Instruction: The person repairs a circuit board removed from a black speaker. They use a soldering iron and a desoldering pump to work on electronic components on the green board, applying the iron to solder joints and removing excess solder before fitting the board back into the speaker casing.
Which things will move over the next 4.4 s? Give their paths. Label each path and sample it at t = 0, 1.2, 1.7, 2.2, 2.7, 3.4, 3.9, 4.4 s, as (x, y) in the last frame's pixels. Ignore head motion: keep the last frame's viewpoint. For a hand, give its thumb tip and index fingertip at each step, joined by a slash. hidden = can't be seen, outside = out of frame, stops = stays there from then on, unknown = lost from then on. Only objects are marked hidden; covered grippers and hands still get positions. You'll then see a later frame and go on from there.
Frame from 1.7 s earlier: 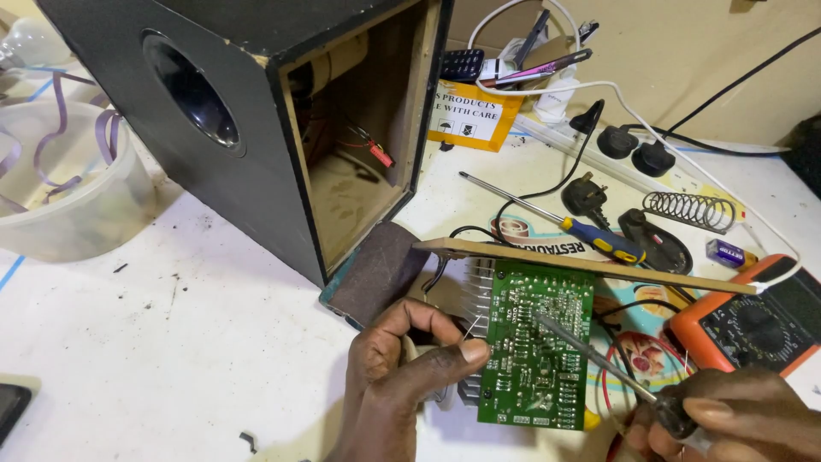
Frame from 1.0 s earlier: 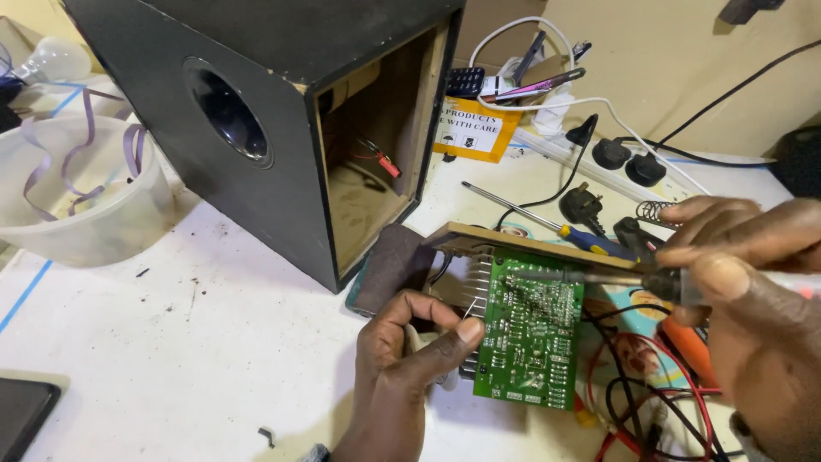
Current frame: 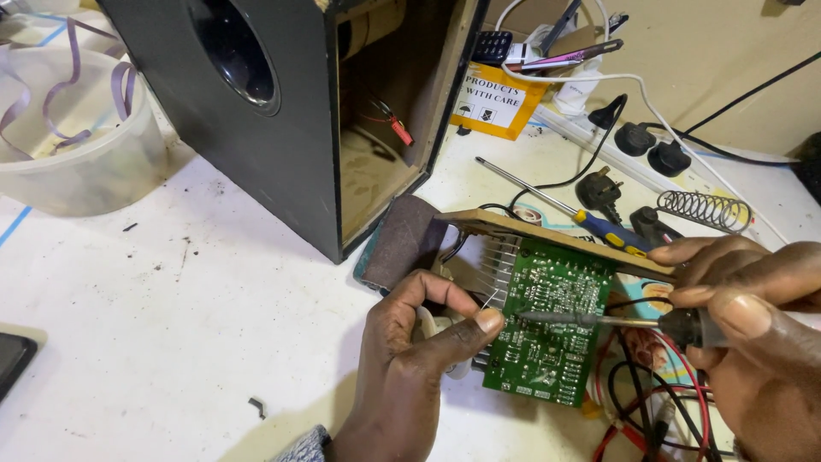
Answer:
soldering iron: (682, 326) (686, 334) (677, 335) (677, 341) (679, 341) (679, 340) (702, 333) (772, 295)
right hand: (731, 307)/(704, 299) (735, 320)/(702, 314) (719, 319)/(697, 314) (718, 341)/(689, 317) (719, 339)/(697, 316) (718, 337)/(687, 315) (753, 327)/(722, 308) outside/(817, 266)

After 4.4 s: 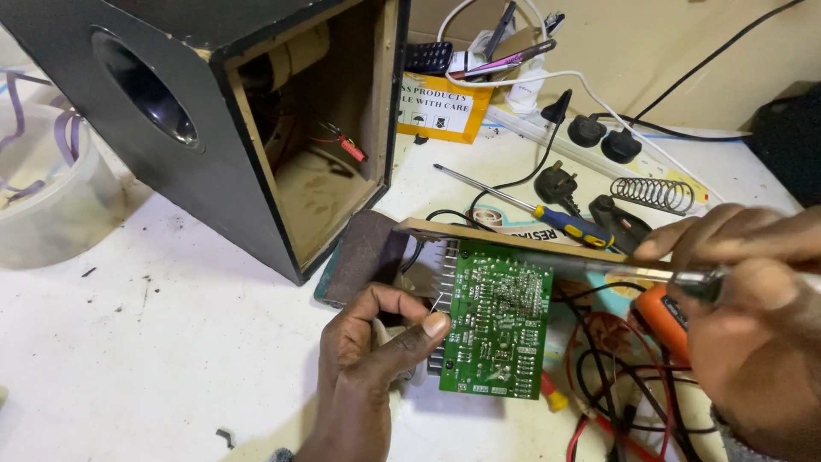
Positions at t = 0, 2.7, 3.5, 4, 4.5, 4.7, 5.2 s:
green circuit board with wooden panel: (496, 317) (516, 318) (508, 312) stops
soldering iron: (693, 278) (578, 450) (625, 446) (623, 443) (624, 445) stops
left hand: (443, 317)/(423, 324) (464, 321)/(442, 326) (456, 314)/(436, 322) stops
right hand: (767, 276)/(730, 247) outside/(717, 461) outside/(656, 414) outside/(653, 412) outside/(660, 415) outside/(666, 415) outside/(654, 419)

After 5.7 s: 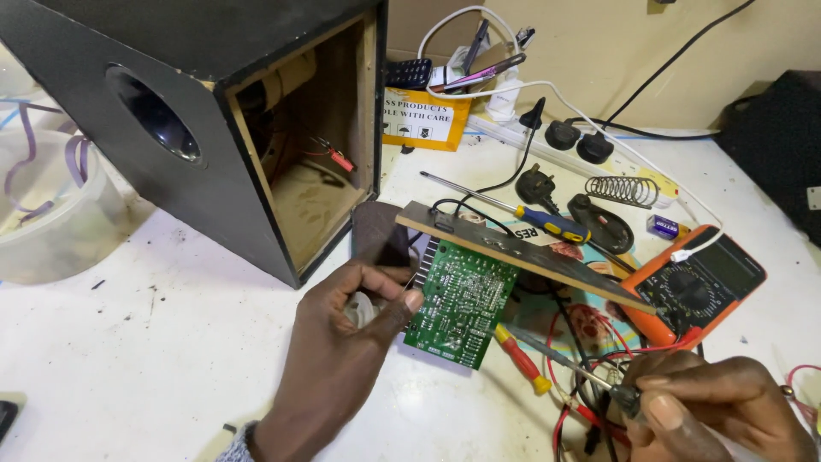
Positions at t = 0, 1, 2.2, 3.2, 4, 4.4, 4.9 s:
green circuit board with wooden panel: (462, 302) (468, 296) (467, 289) stops
soldering iron: (626, 398) (581, 389) (561, 397) (556, 398) (555, 393) (556, 392) (562, 390)
white spool of solder wire: (361, 312) (413, 378) (419, 382) (421, 385) hidden hidden (426, 384)
left hand: (420, 293)/(406, 308) (437, 359)/(434, 362) (440, 358)/(438, 365) (444, 357)/(443, 360) (445, 354)/(444, 359) (447, 351)/(444, 355) (445, 360)/(446, 354)
right hand: (651, 402)/(655, 391) (599, 383)/(600, 369) (560, 407)/(571, 381) (554, 409)/(564, 384) (559, 403)/(569, 373) (556, 403)/(568, 374) (566, 405)/(577, 377)

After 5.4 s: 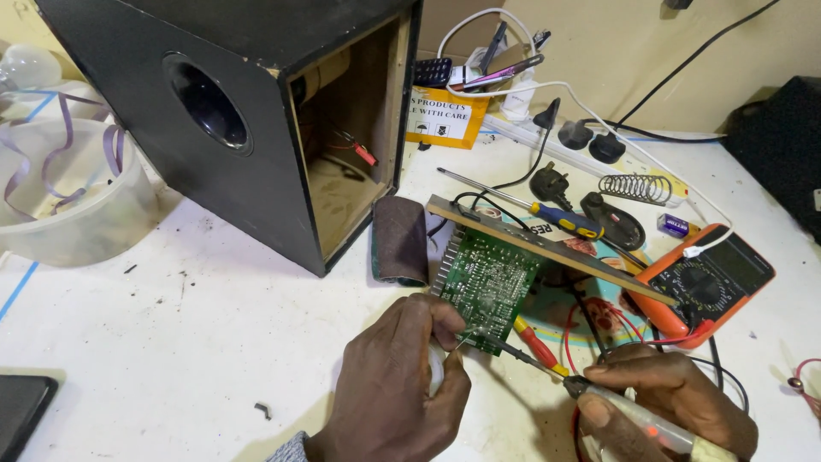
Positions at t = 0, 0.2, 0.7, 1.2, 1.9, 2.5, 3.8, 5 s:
soldering iron: (577, 385) (583, 379) (571, 376) (575, 349) (575, 347) (575, 350) (568, 352) (565, 325)
white spool of solder wire: (435, 368) (432, 363) (433, 362) (433, 363) (437, 364) (440, 363) (440, 368) (450, 404)
left hand: (449, 362)/(456, 329) (448, 355)/(451, 326) (446, 354)/(451, 325) (446, 354)/(449, 324) (447, 352)/(452, 319) (451, 350)/(454, 318) (446, 353)/(455, 313) (503, 426)/(486, 346)
right hand: (586, 392)/(598, 363) (598, 387)/(603, 363) (584, 386)/(586, 365) (578, 366)/(565, 347) (581, 358)/(572, 345) (580, 359)/(572, 347) (570, 358)/(561, 348) (552, 413)/(542, 357)

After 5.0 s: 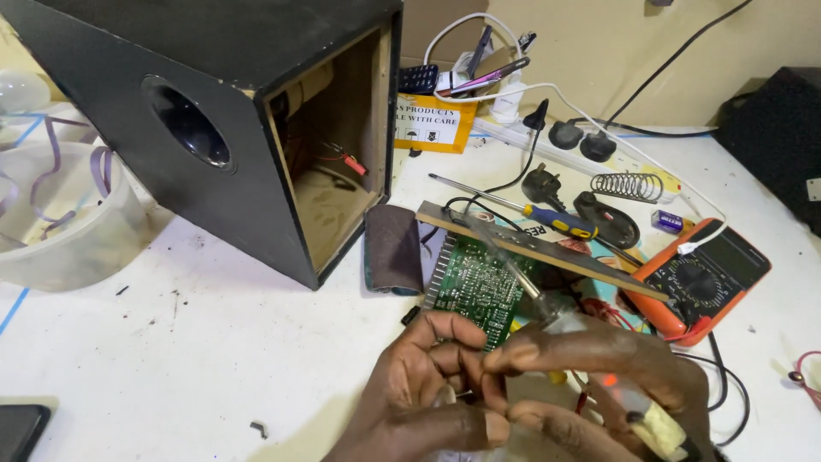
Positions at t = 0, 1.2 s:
green circuit board with wooden panel: (475, 289) (508, 298)
soldering iron: (552, 317) (688, 146)
white spool of solder wire: (445, 400) (392, 321)
left hand: (497, 419)/(480, 342) (462, 310)/(411, 318)
right hand: (542, 403)/(531, 349) (601, 210)/(652, 185)

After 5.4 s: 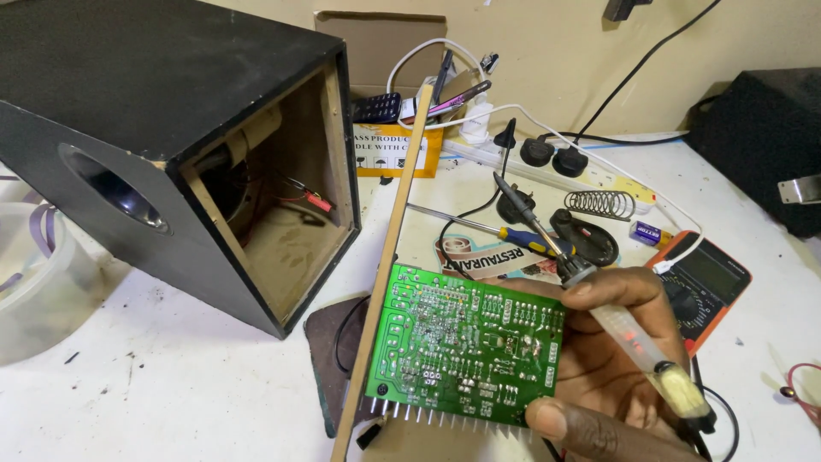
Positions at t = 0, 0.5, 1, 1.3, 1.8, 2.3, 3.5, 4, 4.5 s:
green circuit board with wooden panel: (464, 346) (456, 344) (481, 329) (470, 317) (457, 319) (457, 324) (460, 319) (403, 265) (465, 291)
soldering iron: (577, 272) (563, 274) (567, 269) (560, 261) (548, 265) (547, 265) (596, 245) (551, 249) (543, 228)
white spool of solder wire: hidden hidden hidden hidden hidden hidden (437, 411) (332, 283) hidden
right hand: (547, 414)/(579, 309) (535, 407)/(560, 305) (545, 400)/(556, 297) (546, 382)/(552, 289) (528, 374)/(542, 291) (532, 380)/(536, 293) (613, 273)/(578, 249) (550, 295)/(529, 244) (565, 323)/(539, 241)

